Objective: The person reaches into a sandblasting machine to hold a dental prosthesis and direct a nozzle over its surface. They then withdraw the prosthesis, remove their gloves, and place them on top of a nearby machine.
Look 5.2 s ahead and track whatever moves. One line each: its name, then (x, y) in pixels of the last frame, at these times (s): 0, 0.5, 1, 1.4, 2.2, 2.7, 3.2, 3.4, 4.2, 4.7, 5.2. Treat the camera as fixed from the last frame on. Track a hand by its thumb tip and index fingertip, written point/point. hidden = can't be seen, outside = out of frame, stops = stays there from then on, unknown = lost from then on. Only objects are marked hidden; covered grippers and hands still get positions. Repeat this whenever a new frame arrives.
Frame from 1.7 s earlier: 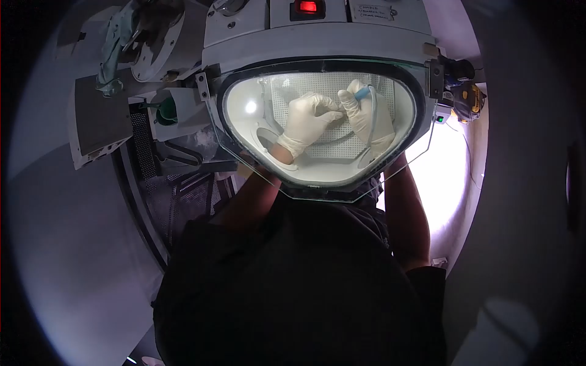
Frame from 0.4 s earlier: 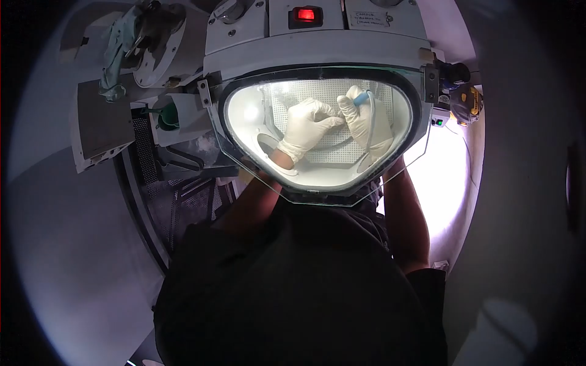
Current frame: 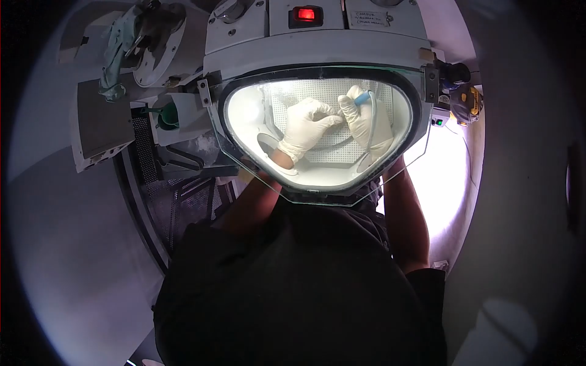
left hand: (339, 120)/(331, 114) (336, 119)/(332, 112) (336, 116)/(332, 109) (336, 114)/(332, 104) (335, 114)/(331, 111) (333, 114)/(332, 107) (331, 111)/(332, 105) (331, 111)/(330, 107) (334, 117)/(329, 109) stops

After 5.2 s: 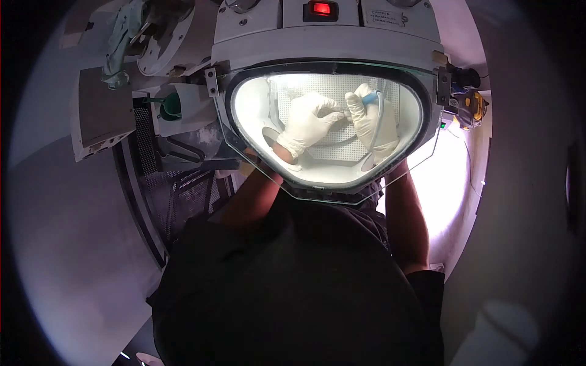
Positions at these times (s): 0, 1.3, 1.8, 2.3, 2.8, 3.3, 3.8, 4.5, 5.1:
left hand: (340, 116)/(336, 108) (342, 118)/(337, 110) (343, 116)/(337, 110) (341, 114)/(335, 109) (340, 115)/(336, 107) (340, 115)/(336, 107) (341, 112)/(339, 108) (341, 113)/(334, 87) (344, 115)/(333, 102)

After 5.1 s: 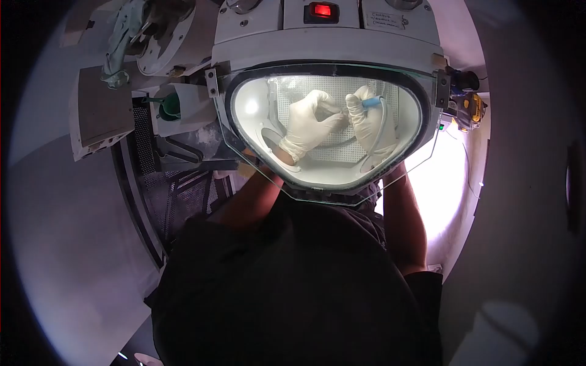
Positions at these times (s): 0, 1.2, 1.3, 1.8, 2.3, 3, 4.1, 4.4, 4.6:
right hand: (343, 95)/(354, 110) (343, 95)/(353, 110) (343, 95)/(353, 110) (343, 96)/(353, 109) (346, 93)/(352, 108) (345, 94)/(353, 109) (357, 90)/(355, 107) stops

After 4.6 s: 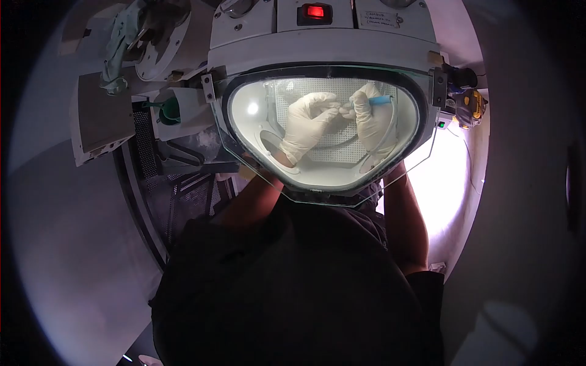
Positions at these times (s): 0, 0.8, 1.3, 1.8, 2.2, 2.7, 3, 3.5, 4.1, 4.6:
right hand: (355, 92)/(353, 106) (344, 96)/(350, 106) stops

